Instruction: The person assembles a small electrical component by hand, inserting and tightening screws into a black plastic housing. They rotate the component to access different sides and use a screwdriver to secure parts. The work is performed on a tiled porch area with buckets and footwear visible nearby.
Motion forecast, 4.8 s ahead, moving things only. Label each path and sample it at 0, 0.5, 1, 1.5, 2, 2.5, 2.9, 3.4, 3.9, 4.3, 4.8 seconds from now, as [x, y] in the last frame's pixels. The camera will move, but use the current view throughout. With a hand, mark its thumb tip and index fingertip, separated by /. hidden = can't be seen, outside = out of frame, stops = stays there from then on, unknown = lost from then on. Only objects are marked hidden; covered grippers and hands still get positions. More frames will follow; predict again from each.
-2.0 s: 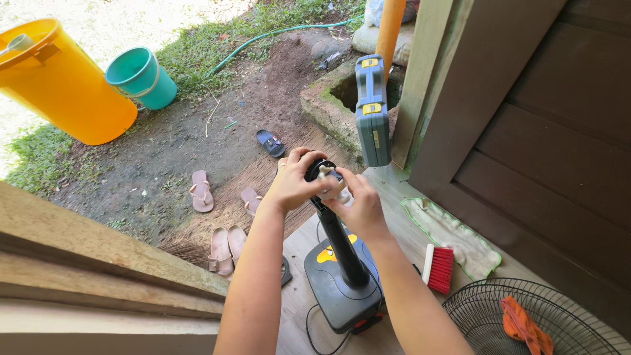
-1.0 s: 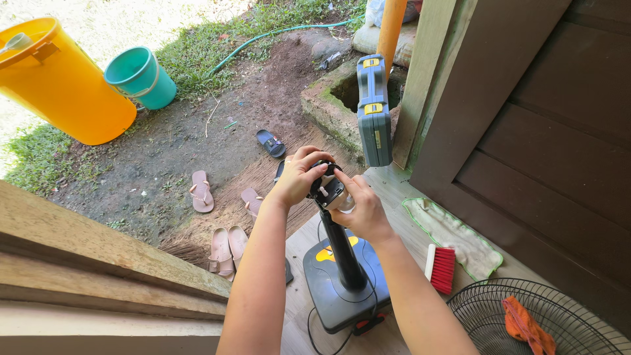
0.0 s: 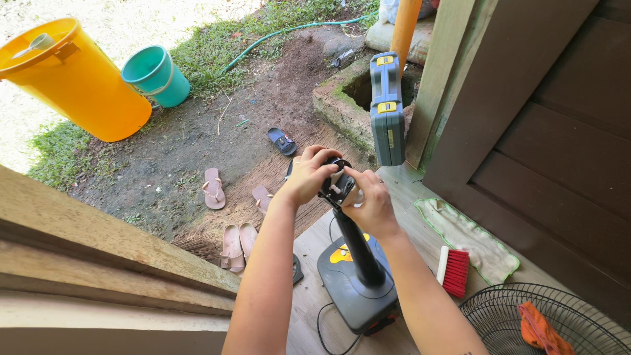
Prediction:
black stand fan with exposed motor: [354, 240] [357, 235] [354, 231] [356, 236] [364, 231] [381, 232] [386, 234] [383, 234] [386, 234] [392, 229] [393, 219]
left hand: [334, 170]/[338, 157] [332, 168]/[328, 150] [327, 164]/[321, 146] [324, 173]/[321, 152] [332, 198]/[334, 174] [348, 182]/[348, 156] [344, 155]/[355, 152] [350, 165]/[356, 151] [360, 163]/[356, 151] [365, 164]/[360, 149] [390, 153]/[377, 133]
right hand: [345, 200]/[346, 169] [339, 197]/[350, 157] [338, 199]/[355, 176] [333, 222]/[348, 194] [352, 231]/[354, 214] [363, 215]/[371, 179] [355, 202]/[372, 169] [357, 205]/[370, 171] [364, 205]/[376, 170] [374, 204]/[385, 168] [385, 188]/[400, 154]

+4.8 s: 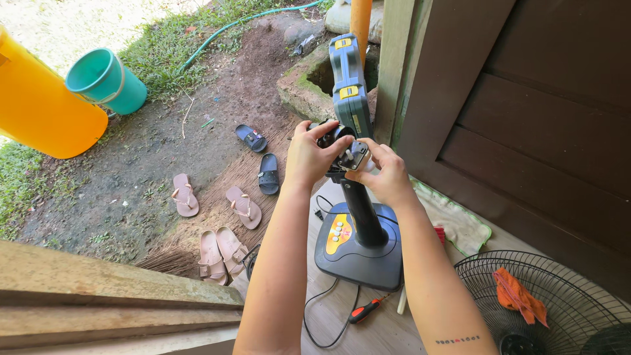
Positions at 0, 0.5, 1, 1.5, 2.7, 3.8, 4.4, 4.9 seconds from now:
black stand fan with exposed motor: [360, 207] [355, 204] [342, 210] [336, 214] stops
left hand: [348, 142]/[334, 123] [341, 134]/[330, 118] [296, 138]/[288, 126] [295, 149]/[290, 129] [294, 144]/[288, 128] [305, 145]/[297, 131] stops
right hand: [348, 178]/[358, 141] [370, 174]/[376, 145] [319, 183]/[337, 152] [305, 184]/[324, 159] [313, 189]/[329, 151] [318, 176]/[335, 154] [322, 169]/[337, 148] [326, 169]/[342, 149]

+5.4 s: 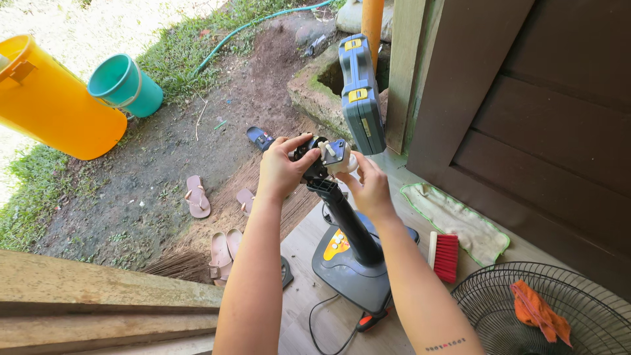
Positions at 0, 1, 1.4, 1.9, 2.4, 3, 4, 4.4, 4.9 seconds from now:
black stand fan with exposed motor: [347, 219] [348, 221] [353, 225] [358, 230] [356, 235] [360, 240] [356, 246] [353, 245] [362, 226]
left hand: [318, 153]/[309, 136] [328, 146]/[309, 136] [336, 156]/[319, 143] [332, 182]/[332, 147] [319, 193]/[333, 160] [318, 197]/[318, 163] [301, 188]/[292, 173] [294, 193]/[287, 169] [313, 200]/[302, 166]
right hand: [337, 175]/[348, 157] [346, 178]/[354, 152] [359, 163]/[357, 188] [355, 180]/[358, 193] [348, 199]/[359, 211] [341, 211]/[361, 222] [304, 222]/[333, 228] [300, 226]/[329, 222] [337, 206]/[350, 206]

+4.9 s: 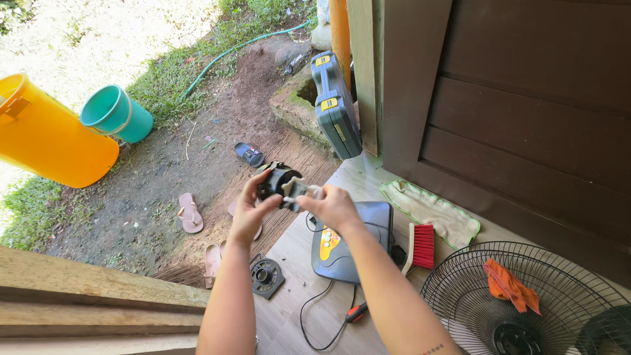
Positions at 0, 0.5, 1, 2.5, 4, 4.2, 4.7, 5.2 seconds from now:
black stand fan with exposed motor: [327, 219] [334, 215] [311, 233] [309, 251] [298, 255] stops
left hand: [281, 199]/[271, 171] [314, 221]/[287, 203] [304, 201]/[299, 192] [313, 239]/[299, 219] [306, 225]/[283, 187] stops
right hand: [301, 202]/[316, 202] [322, 190]/[329, 202] [295, 199]/[307, 215] [331, 187]/[337, 202] [316, 213]/[314, 179] [315, 211]/[314, 179] [320, 205]/[316, 182] [310, 207]/[320, 181]

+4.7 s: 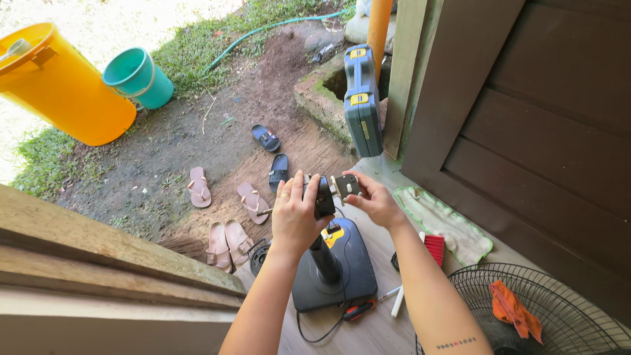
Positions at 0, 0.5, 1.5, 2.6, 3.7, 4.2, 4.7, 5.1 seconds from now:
black stand fan with exposed motor: [319, 247] [319, 247] [316, 245] [319, 248] [306, 243] stops
left hand: [331, 218]/[315, 174] [330, 218]/[314, 175] [331, 221]/[315, 177] [347, 240]/[285, 196] [280, 242]/[260, 218] [279, 237]/[268, 225] [278, 225]/[268, 219] [285, 215]/[268, 217]
right hand: [347, 198]/[344, 174] [336, 198]/[348, 173] [351, 178]/[339, 192] [322, 232]/[332, 202] [313, 205]/[312, 196] [311, 204]/[311, 196] [303, 202]/[312, 195] [294, 217]/[311, 176]

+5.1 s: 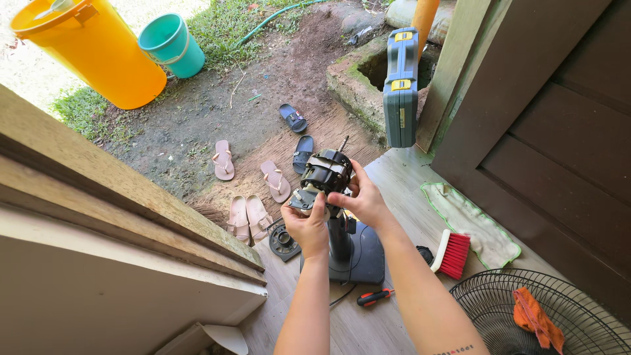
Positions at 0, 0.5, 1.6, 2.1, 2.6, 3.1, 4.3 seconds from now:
black stand fan with exposed motor: [335, 222] [339, 224] [343, 218] [342, 210] [342, 209] [337, 207] [340, 218]
left hand: [318, 193]/[300, 194] [325, 195]/[308, 198] [350, 193]/[326, 194] [320, 179]/[314, 175] [347, 158]/[334, 136] [340, 158]/[332, 134] [315, 201]/[331, 170]
right hand: [329, 197]/[348, 158] [334, 205]/[357, 157] [351, 194]/[357, 158] [345, 194]/[359, 155] [353, 194]/[368, 159] [354, 188]/[362, 161] [335, 206]/[347, 157]

